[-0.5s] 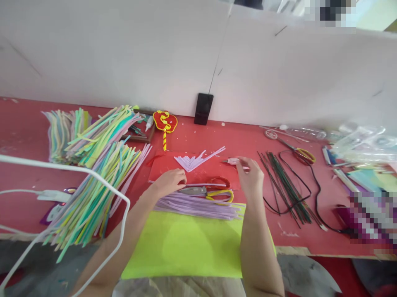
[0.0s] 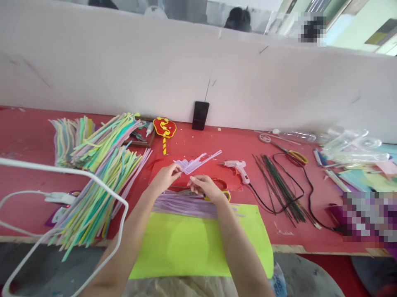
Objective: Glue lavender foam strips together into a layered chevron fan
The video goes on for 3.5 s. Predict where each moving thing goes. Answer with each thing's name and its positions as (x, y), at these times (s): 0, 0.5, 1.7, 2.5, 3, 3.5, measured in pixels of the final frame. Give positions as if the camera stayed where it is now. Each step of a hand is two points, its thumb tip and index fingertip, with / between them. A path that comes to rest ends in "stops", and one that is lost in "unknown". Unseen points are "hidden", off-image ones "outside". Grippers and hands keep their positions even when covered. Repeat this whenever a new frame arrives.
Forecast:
single lavender strip: (188, 179) (197, 170) (196, 166) (194, 169) stops
right hand: (193, 176)/(190, 183) (209, 165)/(204, 169) (209, 164)/(204, 167) (209, 165)/(206, 170) (205, 165)/(205, 169) (205, 165)/(204, 170)

